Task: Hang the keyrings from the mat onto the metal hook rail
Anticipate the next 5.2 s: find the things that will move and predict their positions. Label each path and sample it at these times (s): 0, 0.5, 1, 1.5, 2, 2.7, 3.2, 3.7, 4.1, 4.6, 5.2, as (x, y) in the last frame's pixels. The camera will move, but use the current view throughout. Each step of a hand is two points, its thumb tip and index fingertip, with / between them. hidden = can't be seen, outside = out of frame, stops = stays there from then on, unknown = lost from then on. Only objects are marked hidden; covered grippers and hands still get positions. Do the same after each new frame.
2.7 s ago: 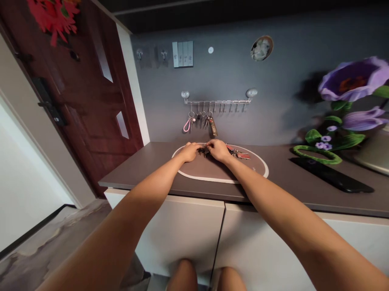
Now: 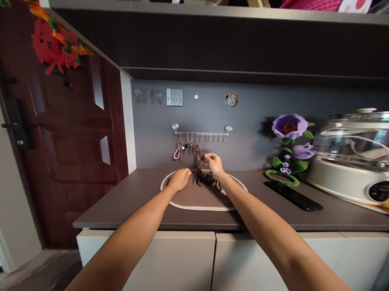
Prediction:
small keyring with round black-headed key: (202, 159) (202, 145) (201, 146) stops
keyring with silver keys: (197, 181) (197, 181) (197, 181) (197, 181) (197, 181) (197, 181) (197, 181) (197, 181) (195, 181) (193, 177) (196, 173)
left hand: (190, 172)/(190, 177) (190, 173)/(191, 178) (190, 173)/(191, 178) (190, 173)/(190, 178) (188, 175)/(190, 177) (193, 179)/(193, 180) (195, 181)/(192, 183) (191, 181)/(190, 184) (189, 179)/(187, 183) (186, 173)/(187, 177) (191, 169)/(193, 172)
right hand: (205, 155)/(205, 157) (205, 141)/(204, 141) (203, 143)/(203, 142) (204, 147)/(203, 147) (206, 155)/(205, 155) (207, 167)/(205, 169) (206, 168)/(204, 169) (206, 169)/(204, 170) (206, 170)/(204, 171) (205, 170)/(202, 172) (200, 172)/(199, 173)

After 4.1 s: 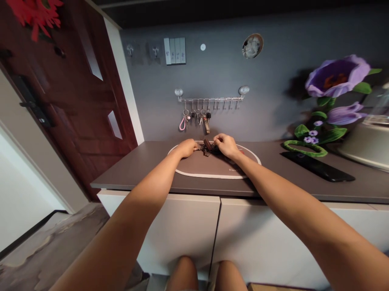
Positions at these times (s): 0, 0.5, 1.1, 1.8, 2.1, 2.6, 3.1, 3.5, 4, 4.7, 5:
keyring with silver keys: (204, 151) (201, 148) (204, 143) (205, 141) (205, 140) (208, 143) (215, 139) (217, 121) (215, 114) (215, 118) (216, 119)
left hand: (197, 150)/(195, 154) (194, 144)/(195, 148) (199, 140)/(201, 142) (205, 137)/(204, 139) (202, 136)/(203, 137) (206, 141)/(205, 144) (207, 143)/(208, 145) (204, 142)/(206, 145) (204, 141)/(206, 144) (202, 141)/(204, 144) (200, 141)/(203, 142)
right hand: (216, 140)/(213, 141) (214, 141)/(211, 142) (208, 142)/(207, 143) (207, 140)/(208, 139) (209, 138)/(209, 138) (213, 135)/(213, 137) (217, 131)/(218, 134) (222, 114)/(221, 115) (220, 106)/(219, 106) (218, 113)/(218, 113) (219, 119)/(220, 115)

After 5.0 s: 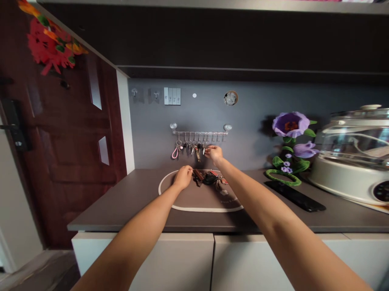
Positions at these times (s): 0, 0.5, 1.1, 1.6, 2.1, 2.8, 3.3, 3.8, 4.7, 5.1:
keyring with brown leather strap and black key: (198, 178) (196, 176) (196, 176) (196, 173) (197, 167) (193, 162) (187, 166) (193, 171) (206, 165) (210, 152)
left hand: (191, 170)/(194, 172) (190, 171)/(192, 170) (189, 171)/(191, 170) (189, 169)/(191, 170) (196, 168)/(195, 167) (183, 158)/(186, 159) (185, 155)/(185, 157) (194, 159)/(194, 161) (195, 167)/(195, 170) (196, 169)/(197, 173)
right hand: (207, 150)/(208, 147) (201, 168)/(201, 167) (198, 176)/(199, 174) (199, 169)/(199, 169) (199, 163)/(199, 162) (203, 160)/(203, 160) (193, 178)/(194, 171) (197, 163)/(195, 164) (210, 152)/(209, 154) (213, 141)/(212, 143)

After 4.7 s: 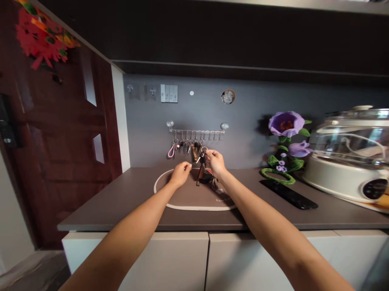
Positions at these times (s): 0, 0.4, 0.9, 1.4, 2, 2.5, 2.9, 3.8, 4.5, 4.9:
keyring with brown leather strap and black key: (202, 163) (207, 150) (206, 151) (205, 152) stops
keyring with black-headed key and silver key: hidden (199, 181) (199, 181) (199, 181) (199, 181) (199, 181) (198, 180) (196, 179) (196, 170) (199, 174)
left hand: (191, 165)/(192, 168) (192, 167)/(193, 171) (192, 167)/(193, 171) (191, 168)/(192, 170) (194, 167)/(195, 165) (199, 169)/(200, 168) (199, 172)/(200, 173) (195, 172)/(194, 174) (191, 161)/(193, 160) (197, 165)/(197, 163)
right hand: (206, 150)/(206, 153) (209, 139)/(209, 141) (207, 140)/(206, 143) unknown

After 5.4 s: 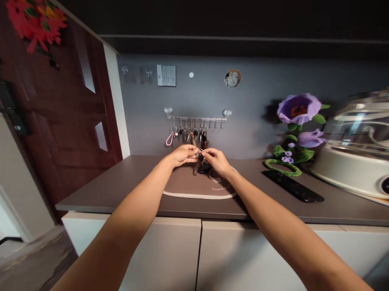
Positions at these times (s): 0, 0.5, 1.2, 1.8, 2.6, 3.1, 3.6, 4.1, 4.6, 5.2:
keyring with black-headed key and silver key: (199, 161) (208, 153) (212, 134) stops
key bunch with black car fob and carabiner: (206, 169) (206, 169) (206, 169) (206, 169) (206, 169) (208, 168) (208, 169) (206, 168) (205, 166) (201, 158)
left hand: (199, 151)/(199, 151) (197, 149)/(199, 149) (201, 158)/(202, 161) (200, 158)/(202, 159) (204, 161)/(205, 157) (208, 169)/(205, 168) (206, 172)/(201, 170) (199, 172)/(198, 172) (201, 162)/(197, 164) (199, 147)/(197, 150)
right hand: (203, 152)/(201, 154) (213, 142)/(213, 145) (215, 127)/(215, 127) (213, 132)/(213, 132) (213, 145)/(212, 144) (212, 157)/(209, 156) (213, 159)/(210, 158) (211, 160)/(208, 159) (210, 160)/(207, 159) (208, 156)/(207, 156)

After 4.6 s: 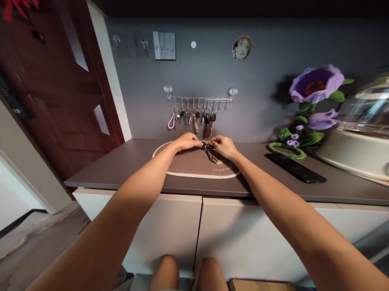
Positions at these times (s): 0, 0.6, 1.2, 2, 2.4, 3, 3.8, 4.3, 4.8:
key bunch with black car fob and carabiner: (208, 147) (204, 139) (201, 134) (210, 139) (216, 140) (220, 135) (220, 120) stops
left hand: (203, 144)/(199, 147) (201, 129)/(199, 133) (197, 121)/(198, 127) (204, 131)/(205, 138) (208, 139)/(208, 144) (204, 138)/(206, 143) stops
right hand: (213, 142)/(210, 142) (211, 138)/(210, 139) (211, 135)/(211, 136) (220, 127)/(219, 131) (223, 125)/(222, 129) (226, 120)/(223, 126) (225, 105)/(224, 109) (225, 109)/(223, 113) unknown

